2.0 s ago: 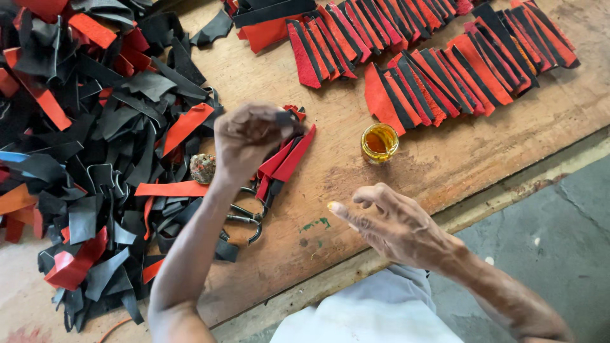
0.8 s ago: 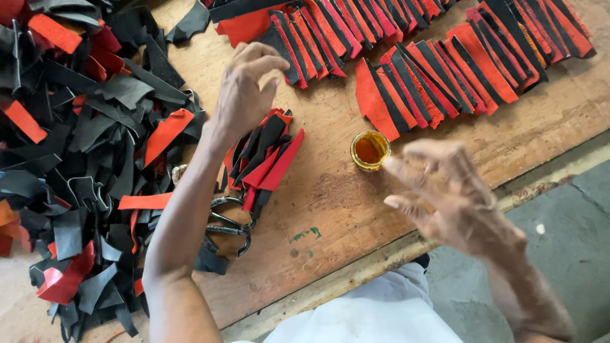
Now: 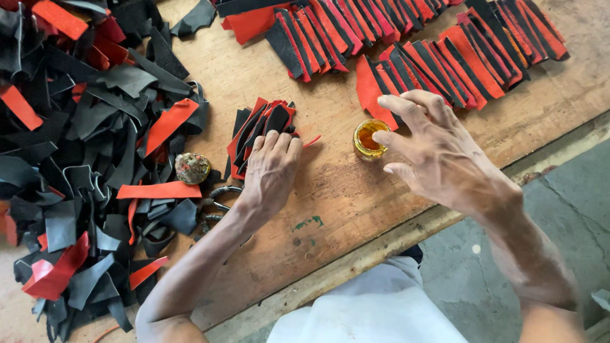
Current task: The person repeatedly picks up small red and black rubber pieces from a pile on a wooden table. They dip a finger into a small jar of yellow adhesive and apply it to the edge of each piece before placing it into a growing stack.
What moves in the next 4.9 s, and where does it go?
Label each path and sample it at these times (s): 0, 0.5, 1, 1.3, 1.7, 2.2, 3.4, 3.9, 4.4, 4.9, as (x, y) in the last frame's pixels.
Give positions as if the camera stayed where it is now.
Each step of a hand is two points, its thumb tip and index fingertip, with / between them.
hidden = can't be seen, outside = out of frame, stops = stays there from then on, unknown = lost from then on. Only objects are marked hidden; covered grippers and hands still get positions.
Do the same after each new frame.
narrow red rubber strip: (305, 145) (294, 139) (315, 174) (314, 173) (308, 158) (300, 148) (304, 184) (314, 180) (296, 146) (283, 48)
left hand: (287, 159)/(296, 145) (288, 157)/(294, 129) (306, 187)/(316, 148) (305, 185)/(315, 147) (300, 181)/(304, 133) (292, 171)/(293, 123) (296, 198)/(305, 154) (305, 197)/(316, 156) (294, 165)/(287, 111) (284, 53)/(287, 51)
right hand: (390, 173)/(383, 140) (422, 190)/(459, 145) (334, 216)/(354, 131) (332, 221)/(341, 133) (326, 220)/(322, 163) (319, 219)/(308, 184) (325, 195)/(335, 146) (327, 191)/(343, 136) (327, 238)/(296, 230) (345, 232)/(324, 205)

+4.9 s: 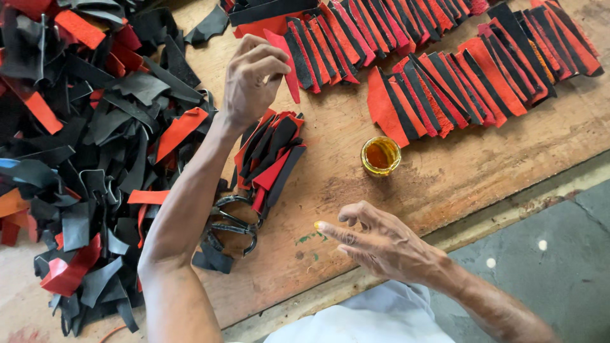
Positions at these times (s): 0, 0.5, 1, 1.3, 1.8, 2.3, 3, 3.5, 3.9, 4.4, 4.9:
narrow black rubber strip: (285, 176) (285, 176) (285, 176) (291, 176) (301, 175) (273, 176) (306, 207) (297, 179) (297, 178) (305, 202) (306, 211)
left hand: (286, 69)/(288, 69) (289, 67)/(296, 65) (293, 154)/(296, 145) (291, 176)/(286, 148) (282, 183)/(293, 174) (272, 180)/(267, 152) (295, 216)/(308, 176) (287, 202)/(292, 150) (287, 201)/(291, 149) (292, 224)/(304, 171) (291, 234)/(308, 181)
right hand: (343, 253)/(320, 228) (352, 250)/(332, 220) (388, 213)/(384, 178) (391, 199)/(380, 157) (389, 197)/(379, 163) (383, 233)/(409, 185) (329, 238)/(327, 171) (321, 247)/(299, 228) (317, 257)/(288, 249) (343, 199)/(327, 182) (326, 209)/(307, 197)

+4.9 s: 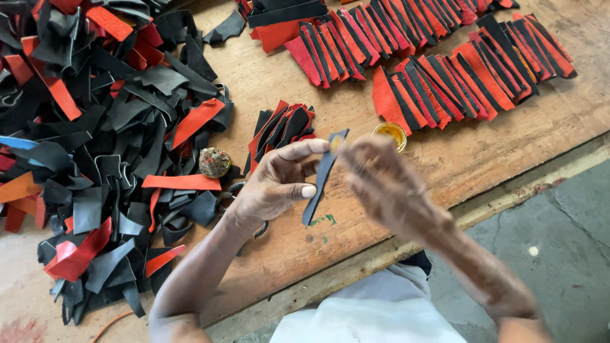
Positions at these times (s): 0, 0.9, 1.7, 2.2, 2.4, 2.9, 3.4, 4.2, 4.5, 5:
narrow black rubber strip: (323, 175) (295, 48) (295, 64) stops
wide red rubber piece: hidden (290, 151) (290, 151) (299, 143) (304, 150) (310, 174) (312, 184) (309, 169) (308, 167) (301, 155)
left hand: (311, 193)/(325, 147) (294, 55)/(296, 45) (283, 69)/(294, 52) (280, 168)/(291, 152) (280, 170)/(296, 162) (308, 172)/(317, 144) (307, 181)/(322, 150) (306, 173)/(317, 132) (302, 169)/(312, 129) (298, 160)/(301, 119)
right hand: (339, 178)/(328, 156) (367, 214)/(350, 188) (377, 201)/(371, 170) (383, 172)/(380, 142) (391, 168)/(385, 148) (428, 171)/(460, 138) (333, 218)/(346, 141) (321, 224)/(320, 178) (324, 212)/(322, 165) (342, 196)/(314, 188)

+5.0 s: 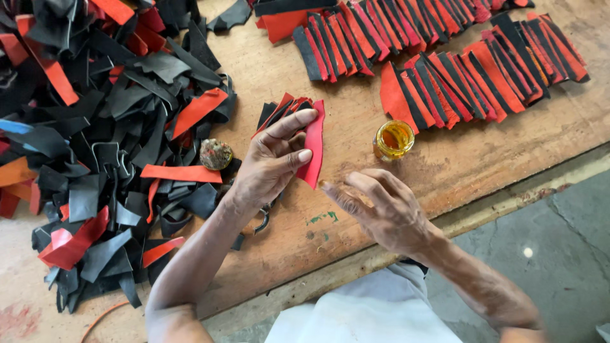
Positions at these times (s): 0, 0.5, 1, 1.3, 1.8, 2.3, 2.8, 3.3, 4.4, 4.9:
wide red rubber piece: (313, 146) (317, 153) (324, 168) (326, 180) (322, 172) (312, 130) (296, 39) (303, 31) (302, 44) (302, 44)
long curved black rubber strip: hidden hidden hidden hidden hidden hidden (296, 148) (296, 148) hidden (316, 139)
left hand: (309, 150)/(313, 108) (307, 160)/(317, 121) (311, 171)/(325, 132) (313, 182)/(330, 144) (311, 173)/(326, 133) (303, 145)/(298, 98) (284, 49)/(288, 45) (291, 48)/(297, 43) (309, 138)/(312, 121) (309, 139)/(311, 131)
right hand: (351, 189)/(324, 180) (334, 192)/(320, 171) (352, 166)/(342, 144) (353, 165)/(354, 130) (338, 185)/(335, 151) (336, 233)/(312, 217) (350, 218)/(335, 191) (357, 216)/(344, 190) (407, 178)/(399, 135) (415, 166)/(412, 128)

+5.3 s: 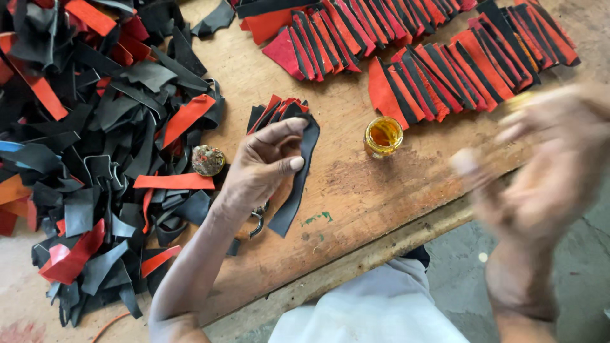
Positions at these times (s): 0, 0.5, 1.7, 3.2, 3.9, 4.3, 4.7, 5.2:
long curved black rubber strip: (298, 176) (304, 182) (299, 158) (295, 136) (303, 150) (308, 156) (318, 166) (307, 161)
left hand: (299, 164)/(302, 127) (301, 172)/(309, 125) (295, 158)/(294, 124) (293, 173)/(289, 104) (299, 170)/(305, 118) (304, 177)/(310, 124) (311, 177)/(321, 133) (300, 167)/(309, 125)
right hand: (444, 158)/(493, 108) (334, 210)/(341, 139) (330, 230)/(319, 187) (323, 225)/(301, 221) (339, 154)/(313, 137) (350, 156)/(322, 138) (393, 168)/(384, 134) (408, 170)/(410, 141)

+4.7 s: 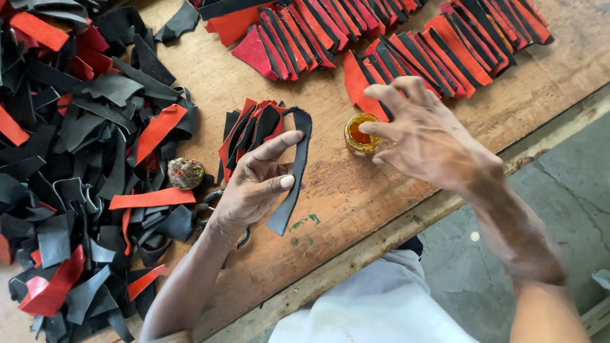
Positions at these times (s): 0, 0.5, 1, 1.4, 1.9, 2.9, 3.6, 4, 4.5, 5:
long curved black rubber strip: (298, 170) (287, 165) (295, 172) (294, 171) (288, 169) (272, 141) (277, 146) (292, 163) (308, 172) (321, 193)
left hand: (292, 182)/(299, 136) (281, 172)/(287, 128) (287, 182)/(296, 134) (289, 182)/(297, 132) (283, 180)/(290, 128) (276, 173)/(263, 104) (280, 172)/(267, 107) (290, 189)/(292, 120) (301, 202)/(302, 135) (306, 195)/(305, 176)
right hand: (376, 165)/(364, 131) (390, 167)/(390, 137) (332, 190)/(326, 128) (328, 194)/(310, 155) (332, 183)/(302, 175) (314, 211)/(283, 209) (310, 217)/(284, 205) (331, 180)/(296, 174) (354, 150)/(379, 85) (372, 183)/(324, 137)

